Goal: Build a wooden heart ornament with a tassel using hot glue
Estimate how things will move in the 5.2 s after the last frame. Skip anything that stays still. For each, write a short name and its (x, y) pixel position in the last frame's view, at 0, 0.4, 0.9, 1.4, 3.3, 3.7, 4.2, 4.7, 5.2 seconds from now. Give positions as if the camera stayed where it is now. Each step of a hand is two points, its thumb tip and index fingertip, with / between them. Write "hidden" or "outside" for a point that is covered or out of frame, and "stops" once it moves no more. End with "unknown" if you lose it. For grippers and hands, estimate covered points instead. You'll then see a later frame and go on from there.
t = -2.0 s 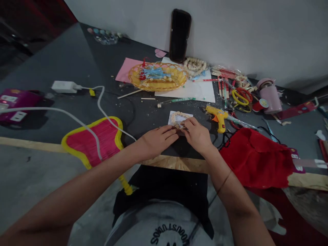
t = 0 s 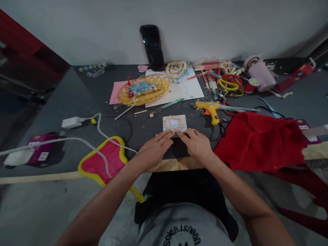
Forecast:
red tassel: (130, 89) (130, 89) (130, 89) (130, 89) (124, 77) (110, 37) (144, 183) (189, 166) (179, 158)
left hand: (162, 147)/(172, 144) (162, 146)/(172, 143) (162, 146)/(172, 144) (158, 146)/(168, 141) (136, 155)/(145, 143) (126, 150)/(136, 133) (163, 156)/(173, 131) (191, 176)/(195, 174) (174, 147)/(174, 144)
right hand: (184, 140)/(177, 132) (186, 140)/(178, 133) (185, 140)/(178, 133) (188, 142)/(179, 134) (130, 71)/(129, 73) (125, 20)/(115, 22) (167, 157)/(161, 156) (201, 163)/(200, 153) (183, 166)/(180, 164)

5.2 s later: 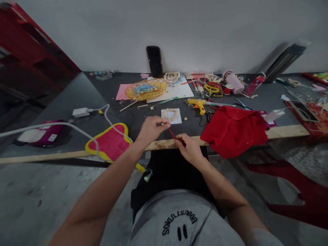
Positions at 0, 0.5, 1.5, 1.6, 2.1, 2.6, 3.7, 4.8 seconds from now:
red tassel: (173, 135) (173, 129) (172, 129) (172, 128) (173, 122) (162, 98) (139, 92) (139, 92)
left hand: (170, 125)/(170, 125) (170, 119)/(170, 119) (170, 116)/(170, 118) (168, 113)/(169, 115) (159, 122)/(161, 120) (154, 127)/(153, 129) (142, 126)/(146, 122) (144, 71)/(151, 81)
right hand: (176, 140)/(174, 140) (177, 132)/(176, 133) (175, 131)/(175, 132) (175, 131)/(175, 132) (179, 125)/(177, 126) (165, 95)/(164, 96) (145, 81)/(142, 82) (145, 73)/(146, 78)

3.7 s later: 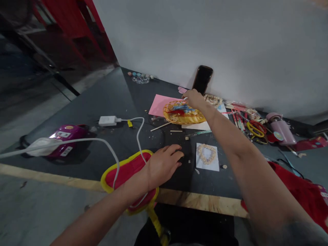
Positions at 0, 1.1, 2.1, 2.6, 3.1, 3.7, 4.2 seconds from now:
small metal clasp: hidden (221, 125) (232, 182) (228, 197) (224, 196) (226, 195) (209, 175)
small wooden bead: hidden hidden hidden (234, 190) (231, 188) (234, 189) (234, 174)
left hand: (177, 162)/(182, 157) (235, 128)/(227, 133) (245, 177)/(232, 179) (238, 204)/(226, 202) (225, 198)/(222, 202) (229, 198)/(223, 200) (205, 174)/(206, 177)
right hand: (187, 100)/(183, 100) (225, 122)/(220, 125) (240, 178)/(239, 185) (232, 196)/(229, 201) (227, 193)/(227, 198) (231, 193)/(229, 198) (232, 177)/(224, 174)

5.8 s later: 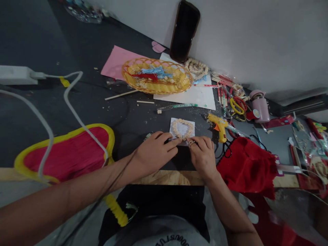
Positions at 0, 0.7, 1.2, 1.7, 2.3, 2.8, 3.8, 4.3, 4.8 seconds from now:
small metal clasp: hidden hidden hidden hidden hidden (163, 158) (172, 149) (171, 150) (170, 155)
small wooden bead: (190, 142) (189, 143) (189, 144) (189, 144) (189, 145) (195, 161) hidden hidden hidden
left hand: (172, 151)/(172, 152) (171, 152)/(173, 152) (171, 151)/(173, 152) (169, 152)/(172, 152) (168, 152)/(173, 151) (156, 156)/(157, 159) (168, 150)/(165, 152) (168, 154)/(165, 154) (168, 156)/(166, 155)
right hand: (191, 145)/(187, 141) (188, 146)/(185, 145) (188, 146)/(185, 145) (189, 146)/(185, 145) (189, 146)/(186, 146) (196, 161)/(190, 158) (196, 156)/(190, 146) (199, 156)/(193, 145) (209, 149)/(203, 137)

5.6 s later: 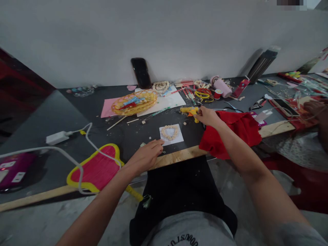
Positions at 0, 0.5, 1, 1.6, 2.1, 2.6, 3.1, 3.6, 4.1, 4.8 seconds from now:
yellow hot glue gun: (192, 112) (196, 105) stops
left hand: (158, 152)/(162, 153) (159, 152)/(163, 153) (162, 153)/(166, 154) (166, 154)/(170, 154) stops
right hand: (196, 115)/(199, 113) (199, 112)/(200, 107) (200, 108)/(200, 106) (181, 143)/(178, 142) stops

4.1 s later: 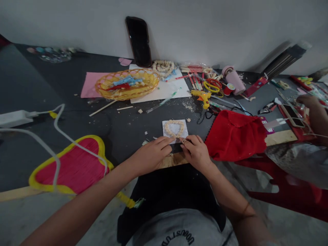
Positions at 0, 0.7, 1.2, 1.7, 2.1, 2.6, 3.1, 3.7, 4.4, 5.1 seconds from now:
left hand: (163, 154)/(167, 153) (163, 154)/(168, 153) (164, 153)/(168, 152) (163, 153)/(167, 153) (163, 154)/(169, 151) (163, 156)/(169, 153) (162, 154)/(169, 152) (163, 154)/(169, 152) (165, 152)/(168, 151) (176, 194)/(180, 194)
right hand: (183, 145)/(179, 140) (183, 145)/(178, 140) (183, 145)/(179, 141) (185, 139)/(182, 138) (181, 138)/(182, 140) (180, 137)/(183, 141) (181, 138)/(182, 141) (181, 138)/(181, 141) (181, 138)/(181, 140) (190, 151)/(186, 151)

